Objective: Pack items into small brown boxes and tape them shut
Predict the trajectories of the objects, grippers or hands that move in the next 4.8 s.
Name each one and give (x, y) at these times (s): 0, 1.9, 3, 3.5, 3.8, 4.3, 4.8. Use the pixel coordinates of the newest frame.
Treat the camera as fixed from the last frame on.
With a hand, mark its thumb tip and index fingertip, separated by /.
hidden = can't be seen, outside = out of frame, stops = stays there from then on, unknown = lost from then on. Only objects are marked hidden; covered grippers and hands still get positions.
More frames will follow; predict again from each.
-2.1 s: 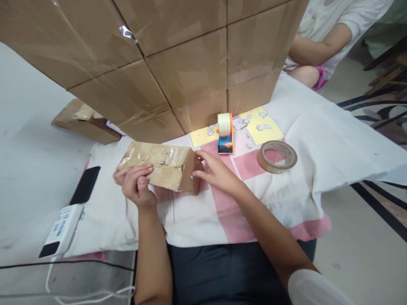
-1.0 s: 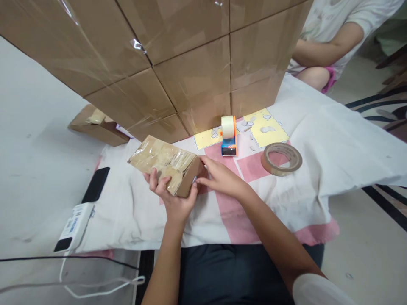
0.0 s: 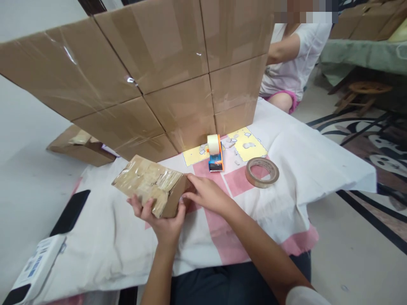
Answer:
small brown box covered in tape: (153, 186) (283, 111) stops
small brown box with flaps: (81, 147) (81, 147) (75, 138) (7, 151) outside (95, 227) (145, 218)
purple tissue pack: (110, 151) (110, 151) (104, 140) (66, 151) (52, 186) (152, 197) (172, 175)
left hand: (182, 201)/(157, 200) (123, 166)/(127, 166) (101, 152)/(69, 152) (55, 166)/outside (49, 213)/outside (147, 236)/(90, 255) (177, 255)/(155, 240)

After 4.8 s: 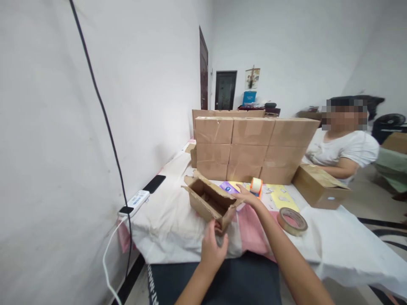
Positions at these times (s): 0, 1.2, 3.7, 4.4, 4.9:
small brown box with flaps: (212, 202) (211, 206) (214, 197) (217, 191) (215, 190)
purple tissue pack: (229, 189) (215, 185) (207, 192) (210, 189) (213, 191)
left hand: (224, 234)/(216, 216) (206, 188)/(208, 185) (195, 187)/(199, 185) (199, 186)/(199, 180) (198, 184)/(191, 174)
right hand: (231, 194)/(233, 187) (217, 195)/(214, 166) (213, 202)/(209, 203) (217, 193)/(214, 197) (220, 190)/(214, 189)

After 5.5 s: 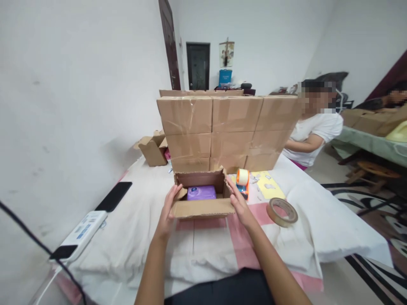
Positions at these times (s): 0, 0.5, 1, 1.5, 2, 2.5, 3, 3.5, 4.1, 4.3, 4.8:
small brown box with flaps: (202, 197) (201, 197) (211, 196) (222, 205) (219, 203) (220, 204) (219, 205) (219, 204) stops
orange and blue tape dispenser: (242, 182) (242, 182) (242, 182) (242, 182) (242, 182) (245, 184) (244, 191) (254, 195) (264, 195) stops
left hand: (169, 215)/(176, 186) (165, 207)/(176, 185) (189, 206)/(190, 191) (198, 199)/(182, 186) (222, 211)/(224, 195) (222, 211)/(224, 195) (223, 214)/(225, 196) (219, 210)/(221, 196) (221, 210)/(222, 196) (221, 211)/(222, 195) (224, 209)/(222, 193)
right hand: (230, 195)/(227, 179) (227, 192)/(221, 183) (236, 188)/(233, 176) (254, 189)/(242, 181) (257, 185)/(245, 182) (249, 185)/(251, 176) (247, 186)/(247, 186) (263, 183)/(262, 190) (281, 183)/(273, 184) (280, 184)/(274, 184) (276, 185)/(273, 183)

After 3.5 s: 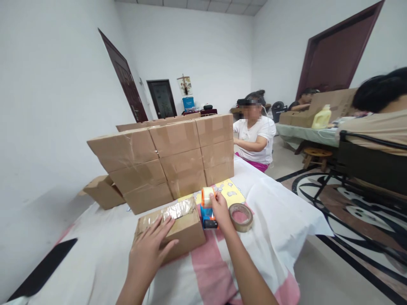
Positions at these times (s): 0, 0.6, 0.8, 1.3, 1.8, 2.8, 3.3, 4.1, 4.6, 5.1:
orange and blue tape dispenser: (209, 208) (211, 205) (211, 206) (212, 208) (212, 210) (212, 207) (214, 208) (216, 212) (216, 209) (219, 209)
left hand: (172, 238)/(173, 220) (173, 237)/(173, 219) (173, 238)/(173, 219) (173, 235)/(172, 217) (214, 230)/(210, 221) (215, 230)/(219, 231) (216, 235)/(220, 234) (220, 235)/(224, 236) (220, 235)/(224, 240) (226, 241)/(228, 234)
right hand: (210, 194)/(212, 201) (217, 190)/(215, 192) (217, 191)/(216, 192) (213, 193)/(214, 191) (213, 198)/(208, 195) (220, 195)/(216, 190) (221, 194)/(217, 190) (216, 197)/(213, 197) (219, 197)/(215, 191) (224, 195)/(220, 188)

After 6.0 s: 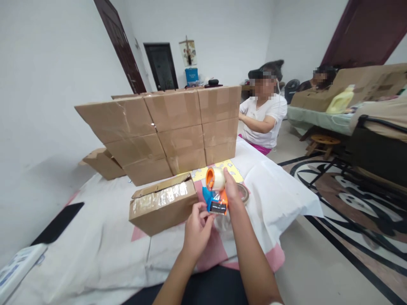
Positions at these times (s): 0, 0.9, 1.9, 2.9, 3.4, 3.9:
left hand: (212, 214)/(207, 207) (213, 214)/(204, 208) (212, 209)/(204, 207) (211, 212)/(203, 215) (207, 209)/(203, 214) (212, 216)/(201, 217)

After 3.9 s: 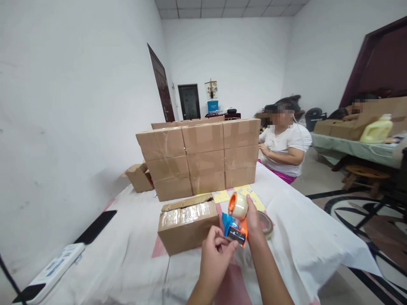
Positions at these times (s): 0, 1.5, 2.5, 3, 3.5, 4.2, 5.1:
orange and blue tape dispenser: (236, 218) hidden (240, 221) (241, 208) (242, 196) (213, 204) hidden
strip of clear tape: hidden hidden hidden hidden (199, 239) (175, 230) (173, 212)
left hand: (235, 242)/(223, 241) (240, 245)/(229, 229) (236, 245)/(231, 230) (238, 255)/(237, 248) (194, 242)/(194, 232) (172, 232)/(169, 221) (175, 225)/(174, 213)

